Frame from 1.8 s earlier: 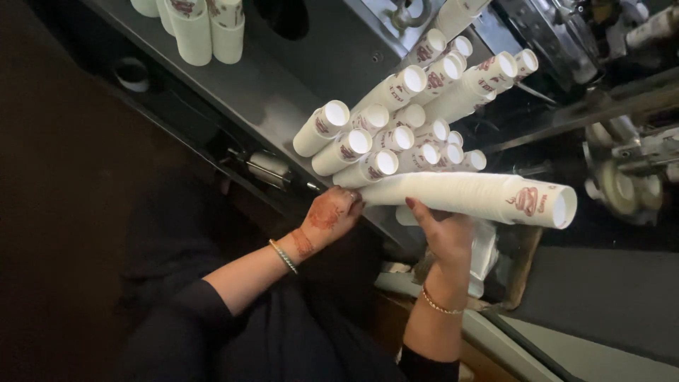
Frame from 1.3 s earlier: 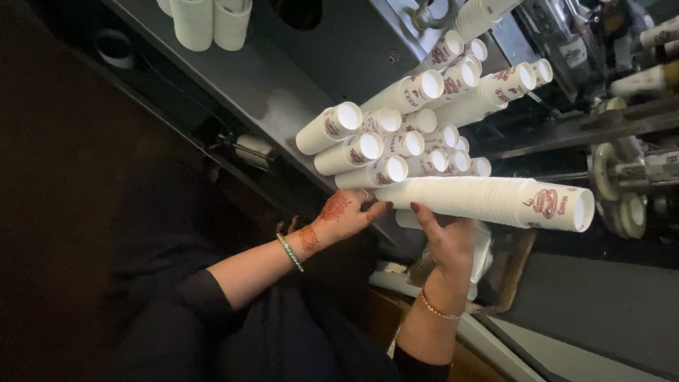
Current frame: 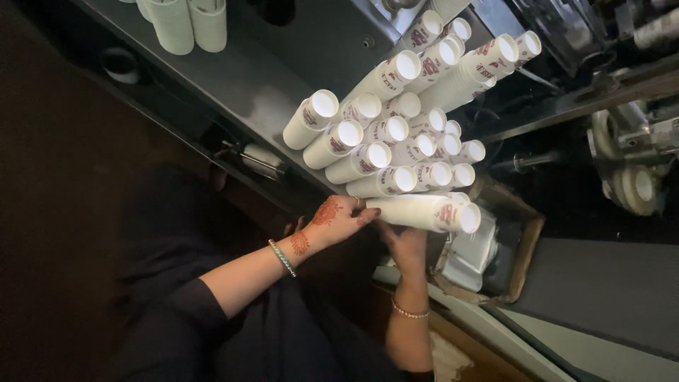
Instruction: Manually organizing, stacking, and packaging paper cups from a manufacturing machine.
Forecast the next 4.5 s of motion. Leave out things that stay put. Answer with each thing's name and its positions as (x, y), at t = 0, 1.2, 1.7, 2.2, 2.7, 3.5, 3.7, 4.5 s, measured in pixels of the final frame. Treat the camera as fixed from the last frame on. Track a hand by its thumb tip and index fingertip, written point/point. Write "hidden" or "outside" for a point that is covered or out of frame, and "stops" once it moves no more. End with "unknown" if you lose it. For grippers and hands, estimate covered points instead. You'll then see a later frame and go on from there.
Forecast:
short stack of paper cups: (448, 215) (469, 238) (346, 212) (271, 87) (281, 95) stops
stack of paper cups: (398, 209) (400, 198) (410, 204) (410, 204) (410, 204) (410, 204) (410, 204) (370, 240)
clear plastic sleeve: hidden hidden hidden (487, 240) (435, 269) (394, 283) (382, 295) (370, 246)
left hand: (376, 213)/(365, 214) (386, 212)/(369, 224) (337, 236)/(338, 204) (274, 112)/(255, 91) (413, 264)/(417, 244) (397, 265)/(383, 261) (392, 287)/(389, 278) (353, 209)/(352, 205)
right hand: (376, 219)/(390, 206) (423, 238)/(446, 219) (438, 257)/(438, 249) (483, 247)/(487, 245) (449, 288)/(448, 284) (402, 260)/(404, 260) (389, 246)/(389, 246) (386, 217)/(389, 214)

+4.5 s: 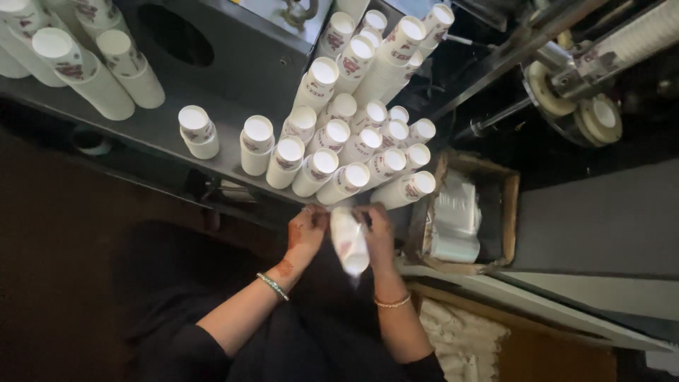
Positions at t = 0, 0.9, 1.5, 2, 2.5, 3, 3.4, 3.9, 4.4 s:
stack of paper cups: (349, 240) (362, 290) hidden hidden hidden hidden hidden hidden hidden
stack of paper cups: (403, 191) (403, 191) (403, 191) (403, 191) (403, 191) (384, 207) (371, 205) stops
clear plastic sleeve: (350, 246) (366, 288) hidden hidden hidden hidden hidden hidden hidden
clear plastic sleeve: hidden hidden (452, 216) (389, 262) (365, 268) (352, 299) (384, 285) (380, 285) (411, 217)
left hand: (324, 215)/(323, 212) (392, 289)/(379, 266) (400, 284)/(394, 285) (390, 245)/(393, 244) (374, 254)/(373, 245) (370, 269)/(365, 263) (376, 257)/(392, 243) (383, 268)/(369, 265) (365, 204)/(372, 204)
right hand: (355, 214)/(358, 211) (430, 260)/(411, 255) (463, 224)/(464, 219) (413, 267)/(420, 263) (400, 270)/(405, 268) (395, 210)/(414, 204) (378, 265)/(369, 249) (383, 246)/(387, 248) (418, 188)/(420, 187)

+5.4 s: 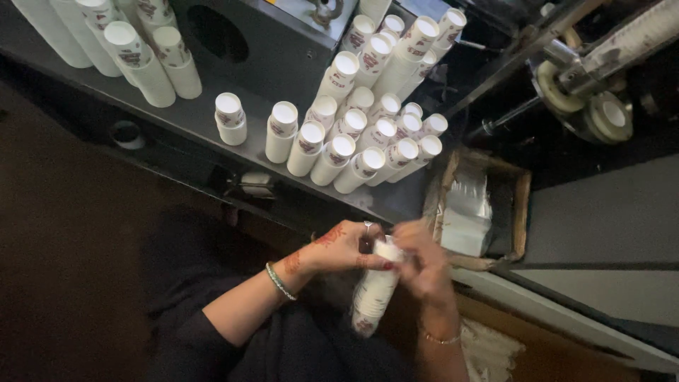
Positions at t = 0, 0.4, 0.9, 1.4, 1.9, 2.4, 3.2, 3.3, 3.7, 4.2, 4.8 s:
stack of paper cups: (377, 286) (469, 314) hidden hidden hidden hidden hidden hidden hidden hidden hidden
stack of paper cups: (395, 159) (395, 159) (395, 159) (402, 141) (378, 181) (382, 184) (382, 184) (381, 193) (363, 246) (381, 275) (586, 345)
clear plastic sleeve: (377, 284) (469, 312) hidden hidden hidden hidden hidden hidden hidden hidden hidden
clear plastic sleeve: (368, 283) (362, 284) (365, 274) (359, 283) (371, 276) (384, 268) (410, 205) (383, 203) (358, 257) (375, 273) (572, 350)
left hand: (388, 269)/(385, 247) (390, 246)/(388, 246) (372, 227)/(357, 217) (370, 228)/(358, 230) (372, 242)/(377, 237) (374, 227)/(384, 212) (377, 195)/(384, 192) (365, 194)/(368, 193) (347, 214)/(348, 207) (392, 271)/(393, 234) (484, 368)/(483, 355)
right hand: (391, 259)/(394, 250) (473, 290)/(479, 282) (379, 272)/(372, 276) (398, 155)/(407, 145) (389, 185)/(403, 178) (399, 251)/(399, 252) (419, 176)/(418, 175) (398, 184)/(393, 177) (379, 206)/(378, 200) (434, 216)/(431, 214) (446, 196)/(450, 186)

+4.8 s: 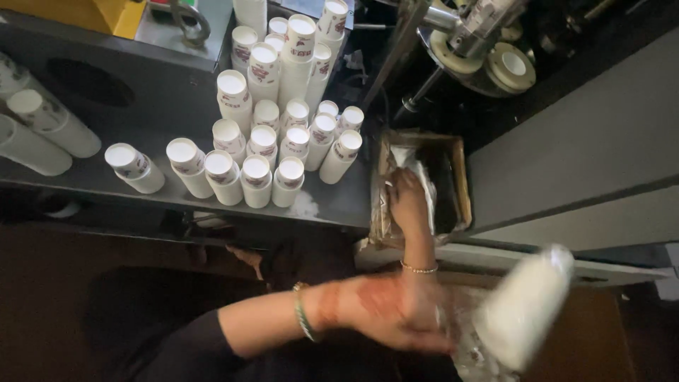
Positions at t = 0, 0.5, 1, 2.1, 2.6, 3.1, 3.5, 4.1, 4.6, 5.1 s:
stack of paper cups: (341, 156) (341, 156) (339, 155) (310, 194) (323, 195) (320, 282) (321, 284) (526, 340) hidden hidden
clear plastic sleeve: (408, 170) (376, 213) (317, 295) (334, 268) (336, 198) (320, 279) (321, 282) (526, 340) hidden hidden
clear plastic sleeve: hidden hidden hidden hidden hidden hidden hidden (412, 169) (353, 234) (327, 232)
left hand: (443, 352)/(441, 339) (343, 206)/(344, 202) (342, 247)/(338, 248) (334, 263)/(329, 257) (300, 204)/(301, 199) (312, 204)/(314, 197) (341, 267)/(327, 246) (444, 333)/(440, 326) (326, 213)/(343, 213) (298, 206)/(303, 218)
right hand: (394, 183)/(396, 172) (399, 219)/(395, 211) (359, 147)/(370, 138) (327, 234)/(332, 234) (327, 182)/(324, 169) (332, 224)/(326, 219) (355, 240)/(352, 236) (398, 180)/(399, 173) (372, 234)/(368, 230) (358, 235)/(364, 234)

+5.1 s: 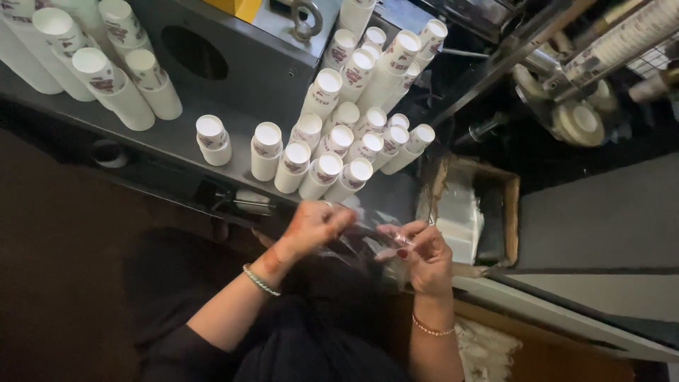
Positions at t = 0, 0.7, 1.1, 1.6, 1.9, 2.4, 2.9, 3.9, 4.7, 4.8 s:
stack of paper cups: (410, 149) (399, 172) (366, 199) (366, 199) (366, 199) (366, 199) (366, 199) (353, 265) (450, 252) (523, 341)
clear plastic sleeve: (369, 239) (345, 257) (371, 256) (356, 270) (350, 288) (363, 281) (388, 263) (349, 270) (450, 250) (523, 337)
left hand: (343, 207)/(344, 220) (341, 224)/(339, 225) (358, 252)/(369, 241) (351, 233)/(354, 241) (368, 263)/(359, 258) (365, 263)/(352, 260) (370, 231)/(371, 236) (355, 216)/(356, 211) (418, 247)/(420, 248) (456, 338)/(457, 330)
right hand: (403, 249)/(409, 249) (410, 169)/(423, 158) (389, 223)/(392, 212) (369, 244)/(364, 248) (372, 259)/(358, 259) (367, 268)/(369, 262) (391, 229)/(390, 236) (380, 216)/(380, 214) (449, 214)/(411, 216) (436, 209)/(404, 213)

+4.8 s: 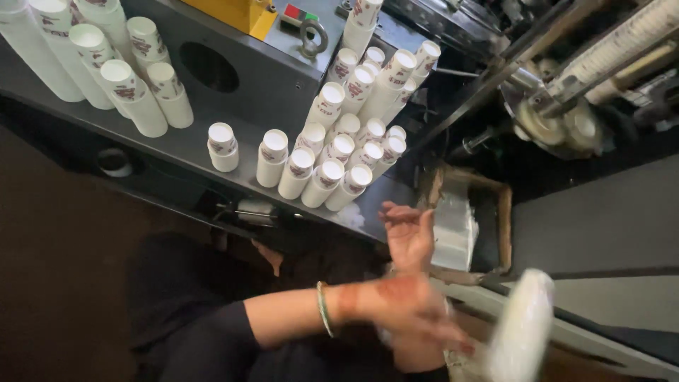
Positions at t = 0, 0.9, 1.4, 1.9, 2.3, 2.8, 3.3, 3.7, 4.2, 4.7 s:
stack of paper cups: (388, 153) (368, 201) (366, 199) (371, 196) (371, 196) (371, 196) (371, 196) (381, 204) (368, 259) (386, 287)
clear plastic sleeve: hidden hidden hidden (368, 251) (401, 273) (419, 282) (421, 209) (418, 203) (364, 281) (373, 287)
left hand: (457, 328)/(458, 322) (369, 256)/(367, 248) (368, 227)/(361, 231) (363, 220)/(360, 220) (365, 236)/(375, 233) (374, 254)/(372, 254) (375, 205)/(381, 204) (363, 206)/(365, 207) (356, 224)/(357, 219) (392, 280)/(384, 247)
right hand: (436, 211)/(406, 215) (393, 213)/(401, 203) (380, 229)/(385, 223) (383, 253)/(382, 261) (371, 236)/(364, 233) (375, 245)/(378, 248) (414, 191)/(410, 189) (398, 189)/(398, 186) (379, 217)/(381, 215) (416, 229)/(419, 230)

